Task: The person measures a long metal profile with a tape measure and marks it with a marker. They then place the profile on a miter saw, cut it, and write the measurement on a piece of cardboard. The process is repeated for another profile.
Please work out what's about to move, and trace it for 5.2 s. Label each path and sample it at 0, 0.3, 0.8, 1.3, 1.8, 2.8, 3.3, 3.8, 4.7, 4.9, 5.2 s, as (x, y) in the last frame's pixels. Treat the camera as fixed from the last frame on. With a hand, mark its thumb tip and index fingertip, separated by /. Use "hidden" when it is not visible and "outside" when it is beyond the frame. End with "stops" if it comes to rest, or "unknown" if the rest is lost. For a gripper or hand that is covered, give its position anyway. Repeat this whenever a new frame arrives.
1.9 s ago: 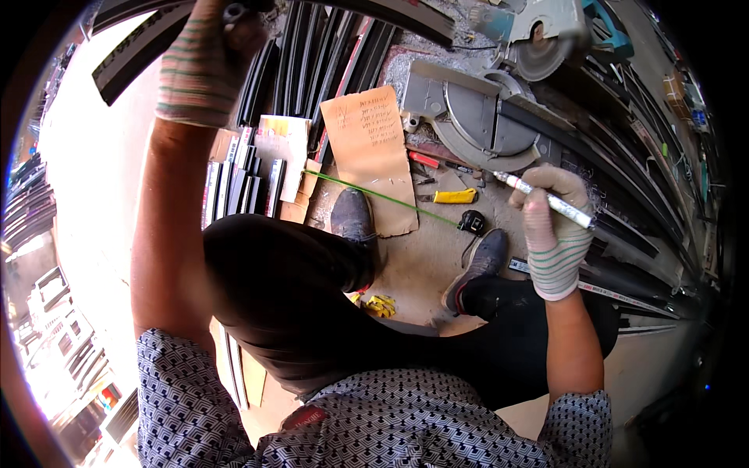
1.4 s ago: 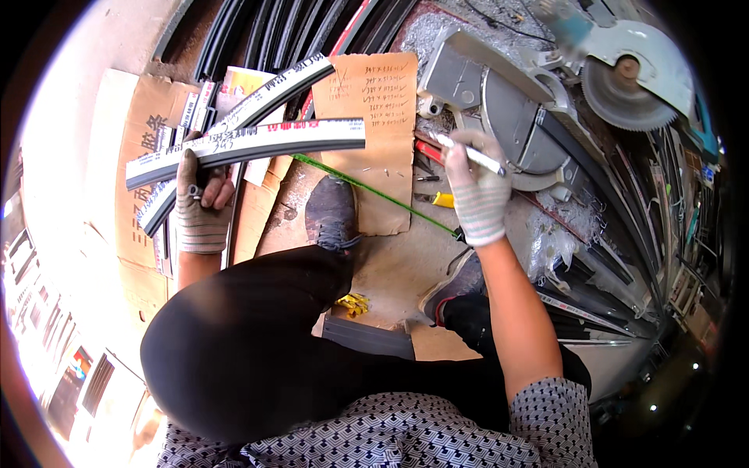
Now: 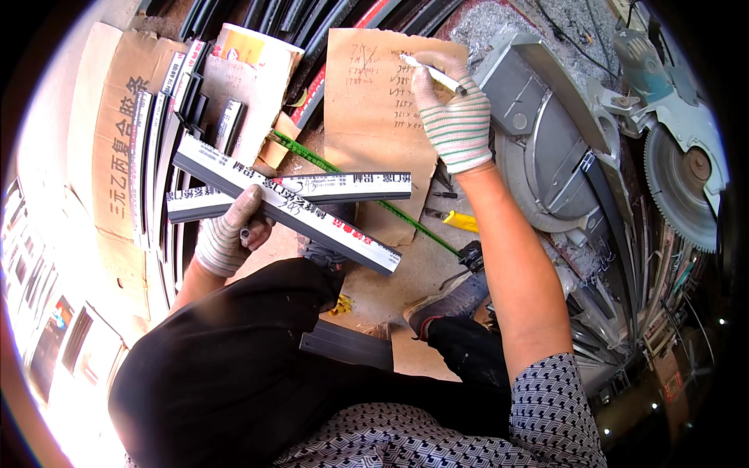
pair of short dark metal profiles with white printed film: (281, 197) (284, 198) (289, 201) (289, 202) (277, 192) (171, 149) stops
white marker pen: (435, 75) (432, 75) (436, 73) (462, 77) (436, 204) (437, 248) (370, 262) (354, 261) (373, 225) (388, 224) (473, 228)
small marker cap: (245, 234) (248, 235) (252, 237) (254, 237) (253, 223) (272, 213) (282, 207) (303, 221) (334, 221) (354, 217) (449, 217)
left hand: (253, 185)/(268, 176) (258, 186)/(272, 178) (262, 188)/(276, 183) (265, 188)/(281, 184) (256, 178)/(276, 167) (162, 188)/(185, 174) (287, 154)/(312, 156) (312, 166)/(331, 169) (342, 186)/(354, 171) (346, 187)/(358, 171) (340, 191)/(352, 185)
right hand: (417, 75)/(417, 63) (414, 73)/(415, 63) (417, 72)/(418, 64) (443, 73)/(445, 60) (425, 194)/(422, 162) (433, 235)/(426, 202) (394, 251)/(374, 233) (358, 247)/(348, 239) (379, 208)/(353, 215) (409, 205)/(382, 215) (499, 218)/(480, 226)

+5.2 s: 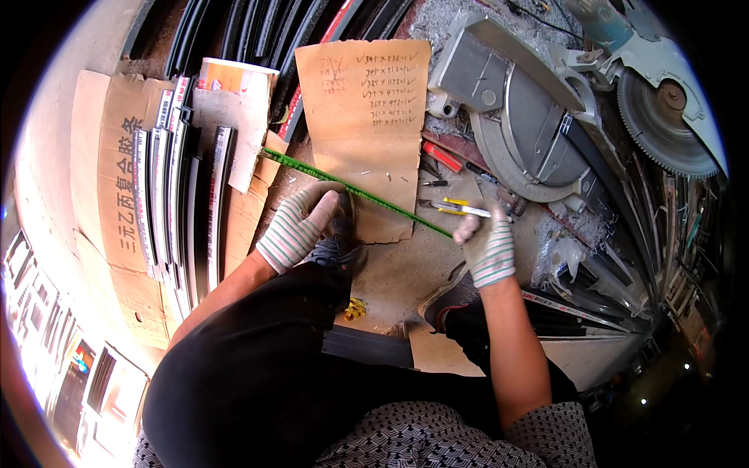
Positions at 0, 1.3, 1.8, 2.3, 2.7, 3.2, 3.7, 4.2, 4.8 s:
white marker pen: (466, 209) (515, 225) stops
small marker cap: (442, 205) (504, 221) hidden hidden hidden hidden hidden hidden hidden
long dark gray metal profile: (621, 213) (621, 213) (621, 213) (621, 213) (621, 213) (614, 189) (627, 200) (620, 189) (573, 146)
left hand: (333, 194)/(344, 188) (331, 209)/(336, 206) (331, 210)/(334, 206) (330, 211)/(335, 209) (330, 213)/(333, 209) (327, 214)/(329, 211) (316, 200)/(324, 196) (354, 130)/(361, 132) (432, 90)/(423, 68)
right hand: (491, 197)/(474, 208) (528, 218)/(519, 225) (544, 220)/(533, 224) (603, 212)/(587, 215) (617, 199)/(600, 201) (619, 181)/(610, 188) (620, 188)/(611, 190) (596, 174)/(588, 173) (565, 152)/(554, 150)

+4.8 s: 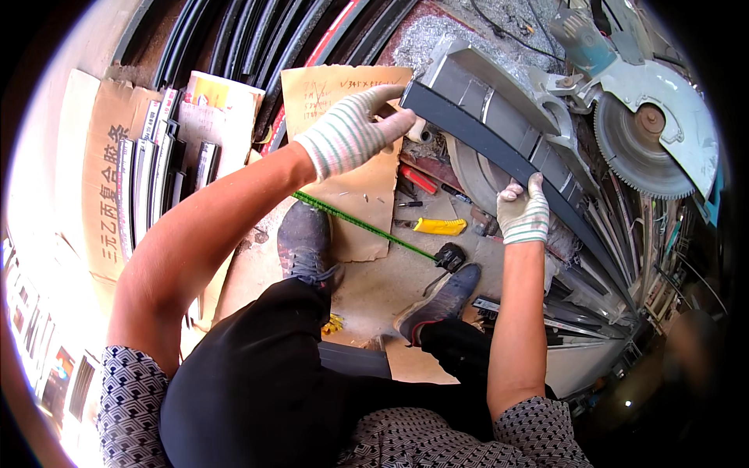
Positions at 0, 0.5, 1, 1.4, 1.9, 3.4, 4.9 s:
long dark gray metal profile: (541, 185) (534, 182) (535, 185) (538, 186) (540, 187) (513, 155) (515, 152)
black tape measure with green blade: (451, 257) (451, 257) (451, 257) (451, 257) (451, 257) (449, 256) (553, 199)
left hand: (411, 116)/(404, 92) (413, 124)/(408, 90) (405, 136)/(400, 90) (406, 130)/(400, 94) (421, 90)/(415, 103) (264, 44)/(275, 49) (392, 150)/(412, 131)
right hand: (539, 172)/(529, 170) (512, 166)/(517, 170) (468, 147)/(485, 115) (468, 148)/(483, 116) (465, 147)/(482, 116) (443, 263)/(465, 240) (543, 202)/(557, 183)

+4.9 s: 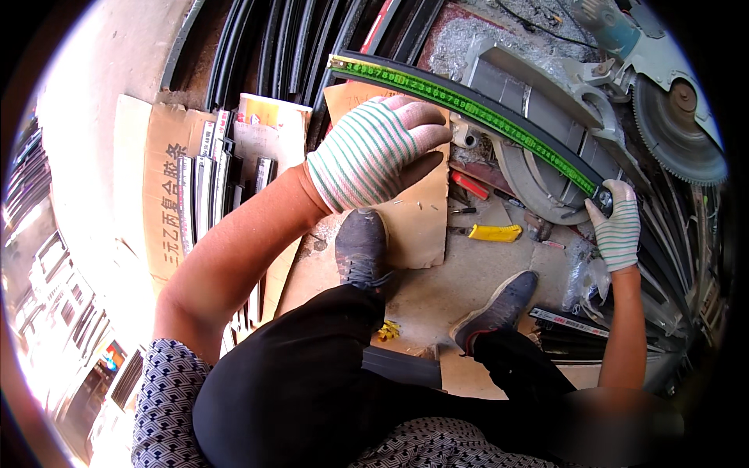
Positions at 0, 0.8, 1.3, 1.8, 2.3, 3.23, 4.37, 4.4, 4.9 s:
black tape measure with green blade: (604, 199) (605, 192) (601, 189) (598, 185) (595, 183) (596, 183) (596, 180) (597, 181) (610, 195)
left hand: (433, 157)/(449, 137) (413, 101)/(434, 59) (431, 106)/(465, 73) (522, 185)/(556, 157) (534, 201)/(560, 166) (534, 193)/(559, 154) (534, 189)/(556, 147) stops
right hand: (595, 203)/(607, 182) (595, 198)/(607, 177) (592, 193)/(595, 170) (591, 187)/(583, 165) (591, 184)/(584, 162) (597, 185)/(584, 164) (593, 181)/(584, 162) (591, 183)/(584, 163) (601, 232)/(597, 236)

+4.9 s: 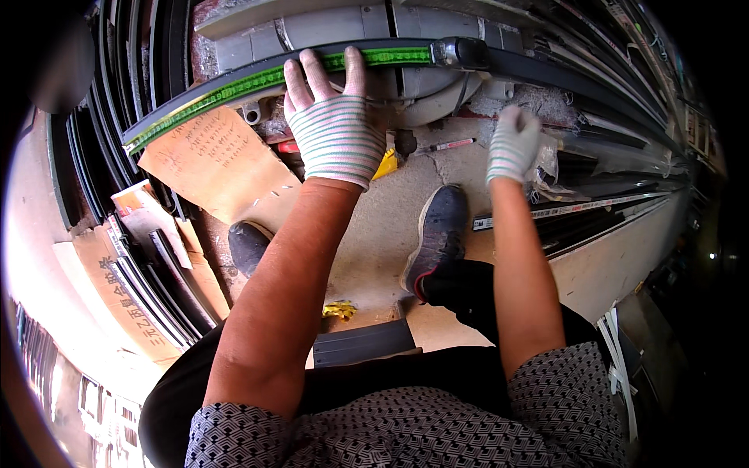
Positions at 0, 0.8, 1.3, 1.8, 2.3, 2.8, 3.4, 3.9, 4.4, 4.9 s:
white marker pen: (448, 145) (469, 139) (437, 102) (457, 61) (406, 28) (392, 29) stops
small marker cap: (426, 150) (442, 144) (384, 110) (378, 106) (380, 106) (379, 105) (380, 106) stops
right hand: (506, 103)/(510, 109) (469, 132)/(466, 140) (418, 98)/(419, 100) (430, 59)/(426, 66) (373, 38)/(377, 33) (363, 43)/(366, 34) stops

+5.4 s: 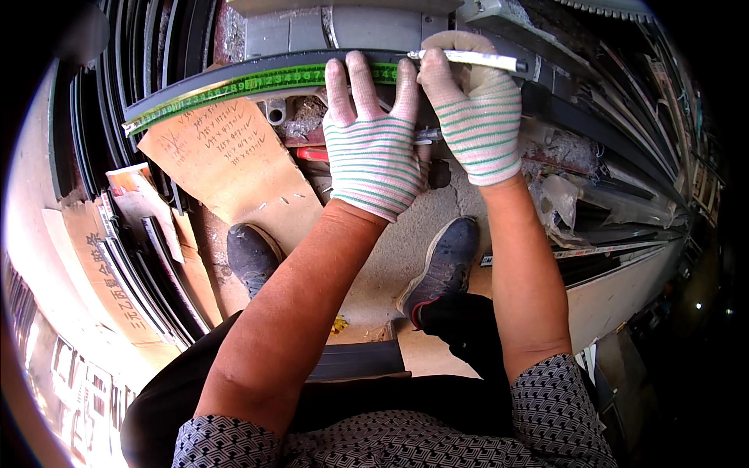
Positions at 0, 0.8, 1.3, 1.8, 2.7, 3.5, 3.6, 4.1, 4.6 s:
white marker pen: (470, 58) (496, 130) (479, 129) (470, 184) (465, 173) stops
small marker cap: (427, 136) (423, 136) (428, 137) (447, 189) (445, 183) (445, 183) (445, 183) hidden hidden
long dark gray metal profile: (398, 56) (398, 56) (398, 56) (398, 56) (471, 83) (470, 78) (472, 80) (490, 86) (483, 77)
black tape measure with green blade: hidden (514, 91) (511, 92) (512, 90) (490, 113) (441, 211) (446, 203) (445, 193) (445, 193)
left hand: (416, 137)/(409, 63) (413, 137)/(409, 62) (416, 132)/(407, 62) (410, 130)/(407, 61) (367, 85)/(359, 46) (189, 109)/(179, 86) (190, 105)/(177, 90) (189, 105)/(179, 87) (197, 105)/(183, 74)
right hand: (428, 59)/(431, 49) (463, 127)/(462, 123) (466, 123)/(457, 127) (471, 173)/(466, 184) (492, 135)/(503, 100) (448, 225)/(453, 202) (459, 208)/(467, 189) (584, 123)/(570, 126) (581, 115)/(575, 117)

